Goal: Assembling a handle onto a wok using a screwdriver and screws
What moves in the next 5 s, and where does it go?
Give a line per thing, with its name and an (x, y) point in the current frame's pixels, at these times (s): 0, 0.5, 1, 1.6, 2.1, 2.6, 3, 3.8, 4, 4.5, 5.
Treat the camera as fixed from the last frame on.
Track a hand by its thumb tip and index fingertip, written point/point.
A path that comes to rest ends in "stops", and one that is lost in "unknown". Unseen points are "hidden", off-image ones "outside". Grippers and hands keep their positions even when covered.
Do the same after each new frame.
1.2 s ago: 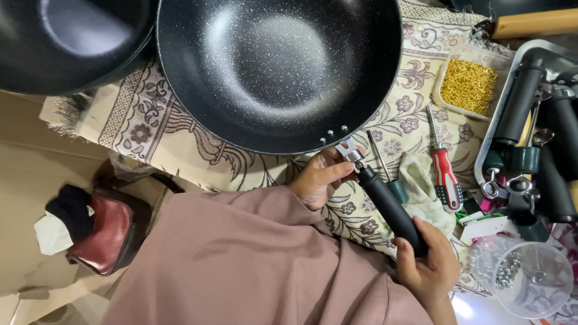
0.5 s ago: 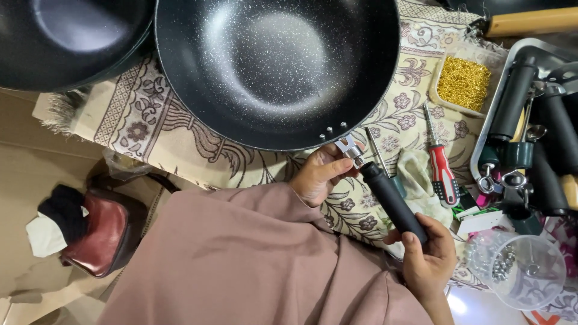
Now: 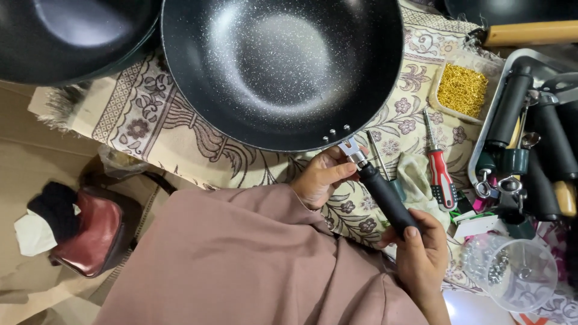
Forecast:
black cylindrical handle grip: (388, 201) (388, 211) (393, 215) (388, 202) (385, 206) (380, 204) (374, 198) (375, 203) stops
green end cap with long bolt: (396, 189) (396, 189) (396, 189) (396, 189) (396, 189) (396, 189) (396, 189) (395, 192) (413, 190) (451, 305) (435, 299)
left hand: (355, 166)/(363, 151) (355, 169)/(360, 162) (355, 168)/(357, 166) (354, 166)/(352, 163) (350, 164)/(360, 150) (347, 163)/(358, 152) (376, 203)/(387, 190) (374, 205)/(385, 189) (378, 205)/(387, 186) (376, 204)/(386, 193) (375, 205)/(385, 193)
right hand: (411, 232)/(412, 213) (410, 235)/(403, 215) (409, 238)/(407, 216) (411, 227)/(410, 210) (386, 239)/(409, 218) (379, 228)/(404, 212) (375, 224)/(395, 202) (405, 215)/(408, 210) (425, 226)/(424, 220) (467, 322)/(456, 318) (448, 321)/(442, 315)

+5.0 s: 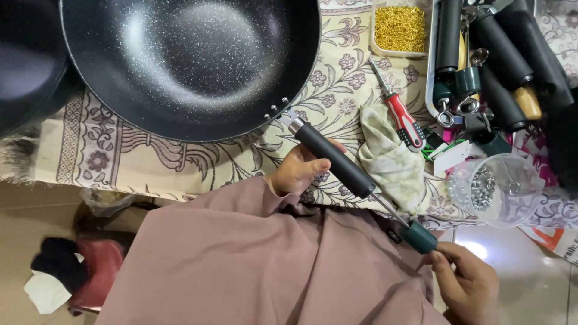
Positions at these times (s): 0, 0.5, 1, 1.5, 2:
green end cap with long bolt: (418, 237) (380, 204) (383, 205) (376, 199) (377, 198)
right hand: (436, 254)/(429, 250) (395, 223)/(394, 230) (402, 221)/(402, 216) (387, 217)/(394, 200) (379, 210)/(385, 196)

